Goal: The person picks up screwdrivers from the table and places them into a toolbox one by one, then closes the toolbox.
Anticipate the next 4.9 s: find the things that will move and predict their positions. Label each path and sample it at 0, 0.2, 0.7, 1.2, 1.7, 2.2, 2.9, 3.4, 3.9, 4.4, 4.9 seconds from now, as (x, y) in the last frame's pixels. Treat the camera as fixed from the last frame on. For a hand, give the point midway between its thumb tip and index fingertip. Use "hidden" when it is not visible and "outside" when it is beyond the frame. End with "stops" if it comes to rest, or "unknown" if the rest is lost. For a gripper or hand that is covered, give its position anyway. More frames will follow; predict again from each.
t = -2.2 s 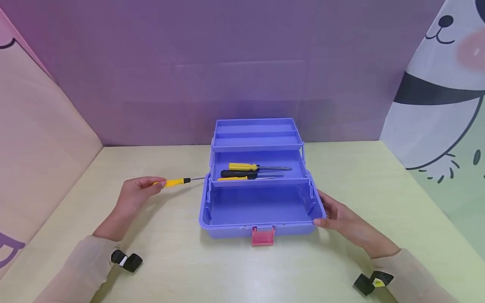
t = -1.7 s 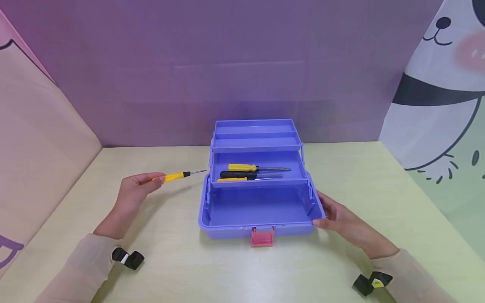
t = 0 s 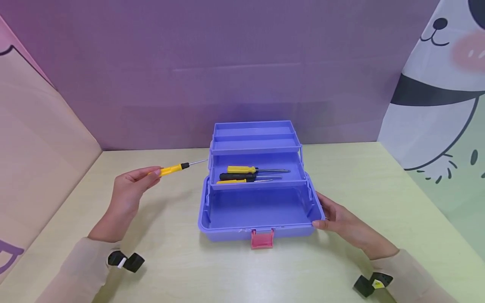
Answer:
yellow screwdriver with black collar: (177, 168) (178, 168) (186, 168) (199, 169) (211, 171) (218, 172) (228, 170) (234, 168) (239, 167) (241, 169) (243, 170)
left hand: (158, 169) (158, 169) (166, 168) (179, 169) (190, 169) (197, 169) (207, 167) (214, 164) (219, 163) (222, 164) (224, 166)

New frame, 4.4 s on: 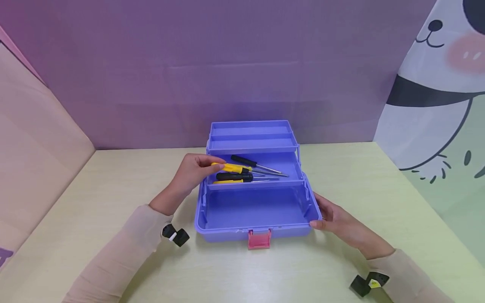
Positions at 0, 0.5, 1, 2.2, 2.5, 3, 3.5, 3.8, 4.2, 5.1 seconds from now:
left hand: (219, 164) (221, 166) (221, 168) (223, 170) (224, 171) (221, 169) (210, 165) (200, 162) (192, 160) (199, 169)

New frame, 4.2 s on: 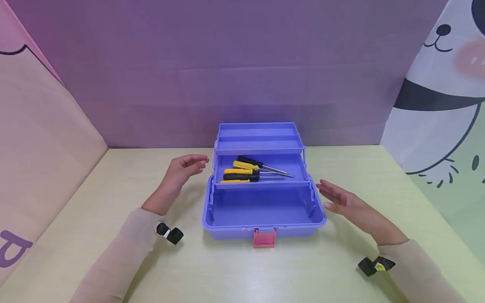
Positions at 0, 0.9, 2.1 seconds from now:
left hand: (201, 159) (206, 168) (209, 172)
right hand: (312, 191) (303, 167) (298, 173)

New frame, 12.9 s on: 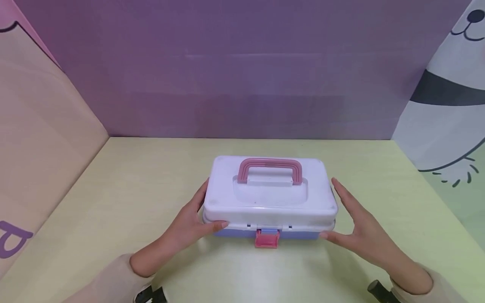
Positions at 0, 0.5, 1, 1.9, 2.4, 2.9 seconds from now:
right hand: (317, 205) (294, 240) (280, 251) (272, 249) (274, 251) (276, 251)

